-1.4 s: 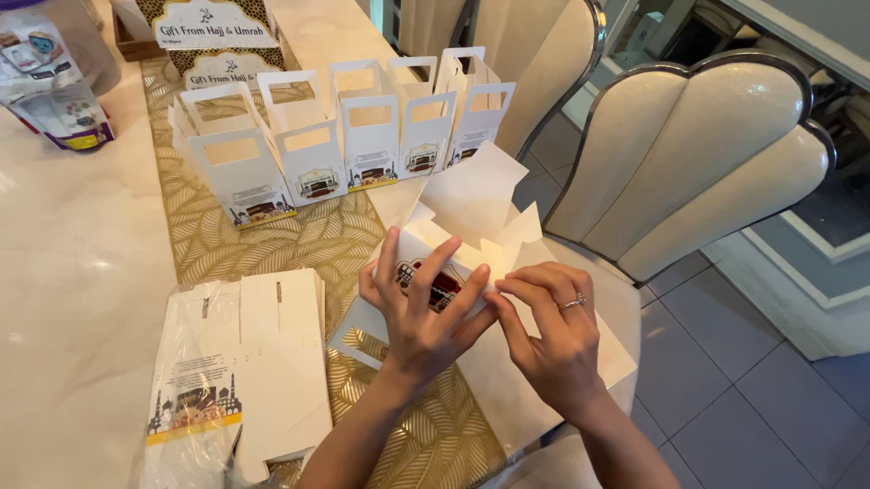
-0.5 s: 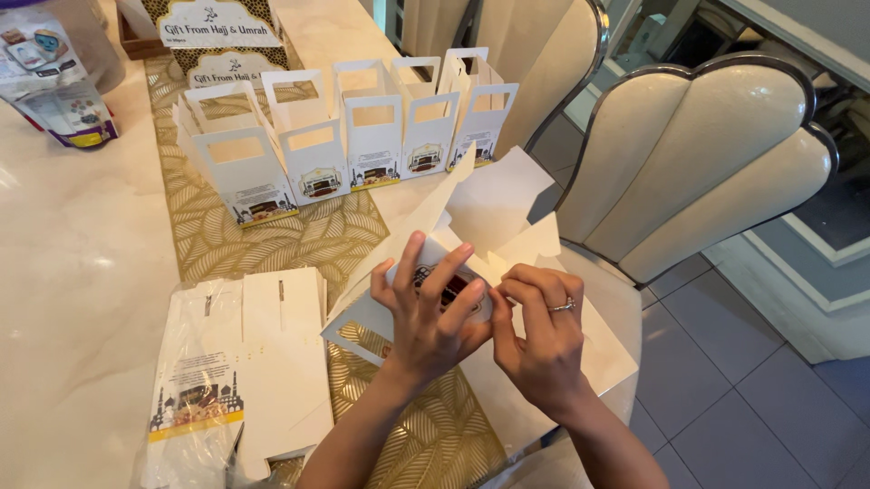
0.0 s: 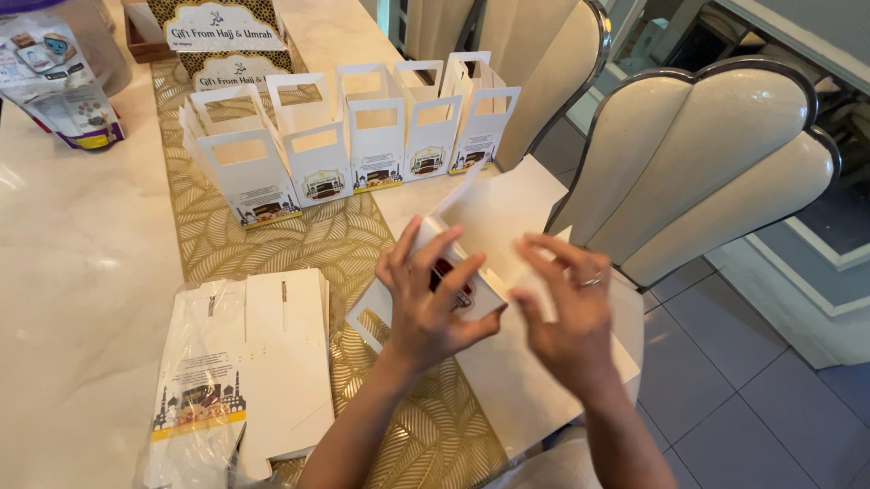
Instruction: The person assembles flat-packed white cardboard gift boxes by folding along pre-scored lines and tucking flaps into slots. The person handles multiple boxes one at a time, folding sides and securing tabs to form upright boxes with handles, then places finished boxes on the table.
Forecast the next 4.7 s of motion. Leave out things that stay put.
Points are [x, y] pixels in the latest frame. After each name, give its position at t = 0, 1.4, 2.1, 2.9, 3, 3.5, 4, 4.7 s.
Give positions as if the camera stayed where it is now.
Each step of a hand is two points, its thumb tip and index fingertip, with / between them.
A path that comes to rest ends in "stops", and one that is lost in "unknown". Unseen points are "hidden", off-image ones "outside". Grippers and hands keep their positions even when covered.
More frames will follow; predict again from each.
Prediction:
white cardboard gift box: [473, 265] [484, 277] [481, 267] [494, 282] [493, 285] [491, 278] [496, 279] [500, 283]
left hand: [499, 307]/[477, 259] [486, 305]/[465, 264] [484, 317]/[454, 274] [483, 335]/[456, 285] [481, 336]/[455, 286] [479, 345]/[448, 289] [508, 349]/[451, 286] [506, 362]/[475, 263]
right hand: [512, 284]/[521, 250] [514, 262]/[530, 256] [488, 298]/[494, 294] [513, 294]/[521, 302] [515, 297]/[523, 308] [540, 300]/[553, 298] [539, 289]/[546, 270] [554, 239]/[573, 213]

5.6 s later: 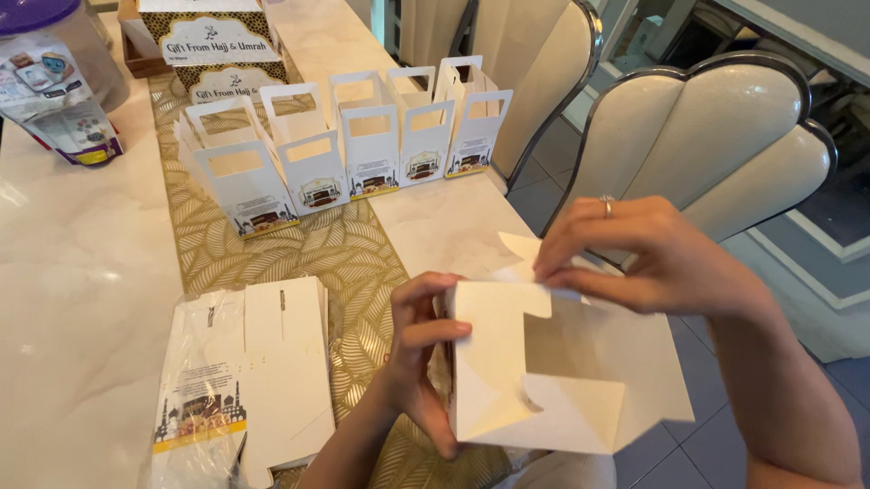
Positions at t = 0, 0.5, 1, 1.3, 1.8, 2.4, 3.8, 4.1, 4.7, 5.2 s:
white cardboard gift box: [537, 360] [549, 346] [532, 366] [465, 340] [467, 351] [468, 340] [477, 349] [479, 344] [492, 300] [478, 269]
left hand: [458, 461]/[460, 325] [477, 447]/[482, 303] [422, 428]/[480, 297] [428, 295]/[477, 261] [415, 246]/[466, 236] [409, 276]/[453, 244] [409, 281]/[462, 246] [408, 280]/[460, 243] [472, 302]/[455, 227] [481, 322]/[420, 230]
right hand: [556, 292]/[548, 277] [571, 284]/[562, 269] [573, 303]/[546, 303] [534, 309]/[532, 240] [522, 290]/[520, 280] [509, 276]/[500, 262] [528, 310]/[537, 298] [533, 295]/[541, 293] [562, 291]/[569, 245] [543, 314]/[526, 319]

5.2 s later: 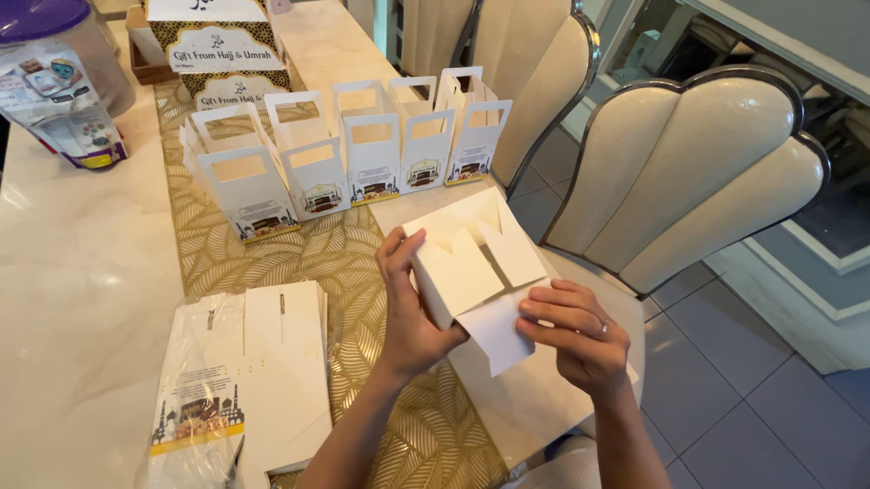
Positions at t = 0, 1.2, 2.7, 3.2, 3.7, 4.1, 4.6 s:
white cardboard gift box: [476, 272] [501, 313] [503, 324] [508, 329] [513, 337] [515, 332] [510, 314]
left hand: [478, 324]/[418, 233] [500, 386]/[489, 315] [490, 388]/[466, 302] [493, 398]/[473, 303] [491, 407]/[478, 312] [495, 409]/[485, 321] [510, 385]/[496, 325]
right hand: [540, 316]/[523, 320] [531, 317]/[506, 263] [544, 369]/[547, 308] [555, 369]/[539, 308] [560, 399]/[539, 331] [535, 351]/[559, 310] [568, 334]/[574, 292]

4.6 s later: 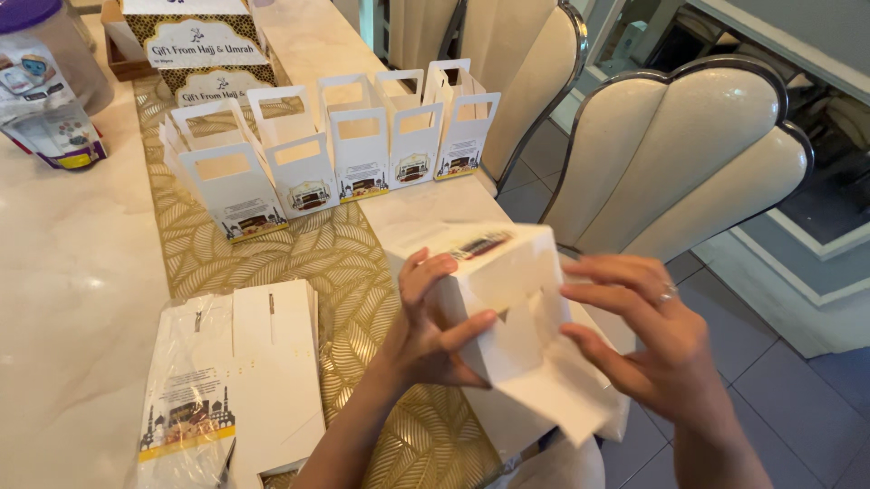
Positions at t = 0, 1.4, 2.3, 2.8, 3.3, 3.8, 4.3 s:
white cardboard gift box: [503, 310] [504, 296] [506, 320] [502, 303] [507, 314] [500, 292] [508, 290]
left hand: [503, 380]/[489, 321] [497, 349]/[460, 280] [496, 303]/[490, 293] [485, 295]/[485, 276] [488, 346]/[445, 229] [495, 356]/[436, 238] [503, 362]/[445, 246]
right hand: [561, 329]/[567, 287] [610, 291]/[596, 273] [531, 279]/[544, 263] [517, 312]/[522, 302] [546, 314]/[557, 297] [532, 316]/[541, 309] [518, 332]/[520, 338]

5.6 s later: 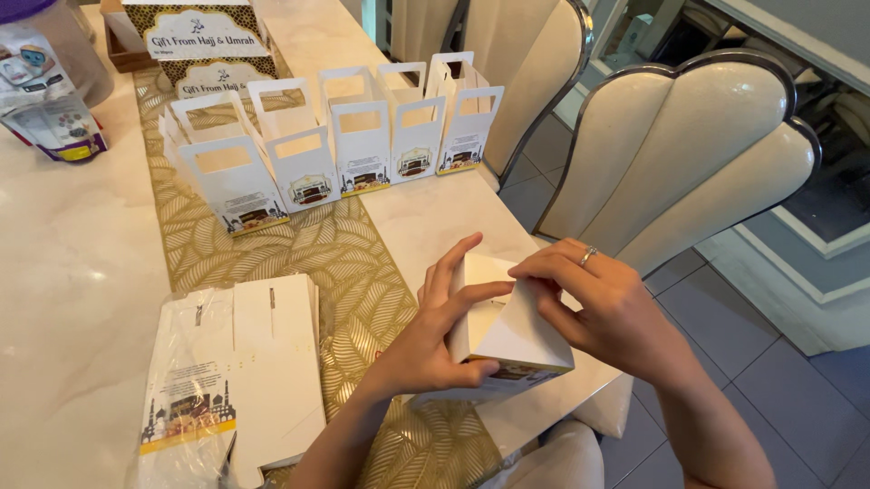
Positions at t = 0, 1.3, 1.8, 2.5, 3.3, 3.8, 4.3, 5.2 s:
white cardboard gift box: [506, 329] [496, 305] [497, 304] [483, 298] [464, 268] [482, 283] [478, 280] [466, 276]
left hand: [496, 373]/[505, 292] [494, 370]/[505, 279] [495, 366]/[503, 273] [492, 366]/[513, 287] [469, 321]/[436, 227] [487, 355]/[457, 265] [489, 359]/[464, 290] [497, 348]/[478, 312]
right hand: [537, 286]/[521, 272] [518, 278]/[522, 271] [525, 278]/[530, 267] [526, 275]/[531, 267] [521, 287]/[520, 287] [570, 299]/[549, 279] [530, 299]/[551, 318] [515, 293]/[520, 274]

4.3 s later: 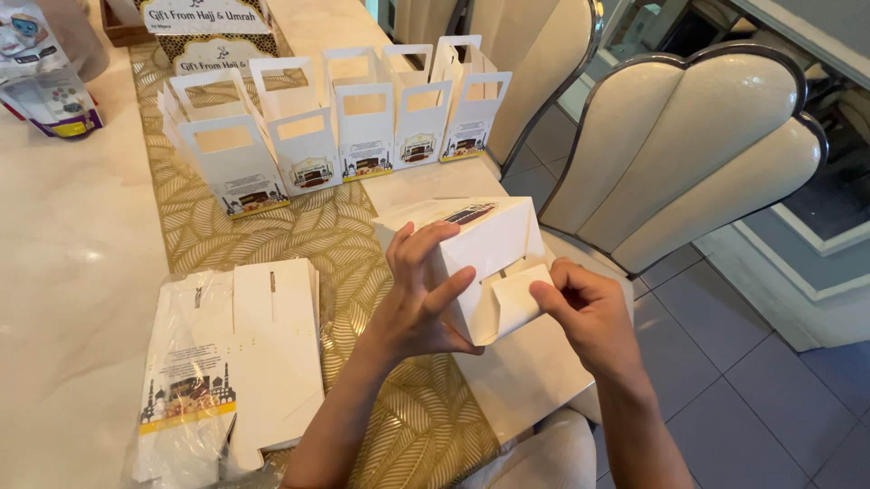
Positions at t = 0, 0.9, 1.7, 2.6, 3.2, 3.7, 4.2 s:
white cardboard gift box: [483, 265] [471, 260] [485, 273] [498, 283] [481, 279] [489, 278] [472, 299]
left hand: [491, 344]/[470, 274] [500, 334]/[484, 297] [487, 355]/[455, 269] [501, 356]/[446, 248] [475, 348]/[419, 230] [488, 346]/[438, 236] [390, 218]/[432, 212]
right hand: [535, 286]/[555, 305] [520, 279]/[525, 260] [519, 329]/[538, 285] [504, 330]/[498, 335] [530, 313]/[545, 312] [518, 313]/[531, 311] [564, 262]/[569, 213]

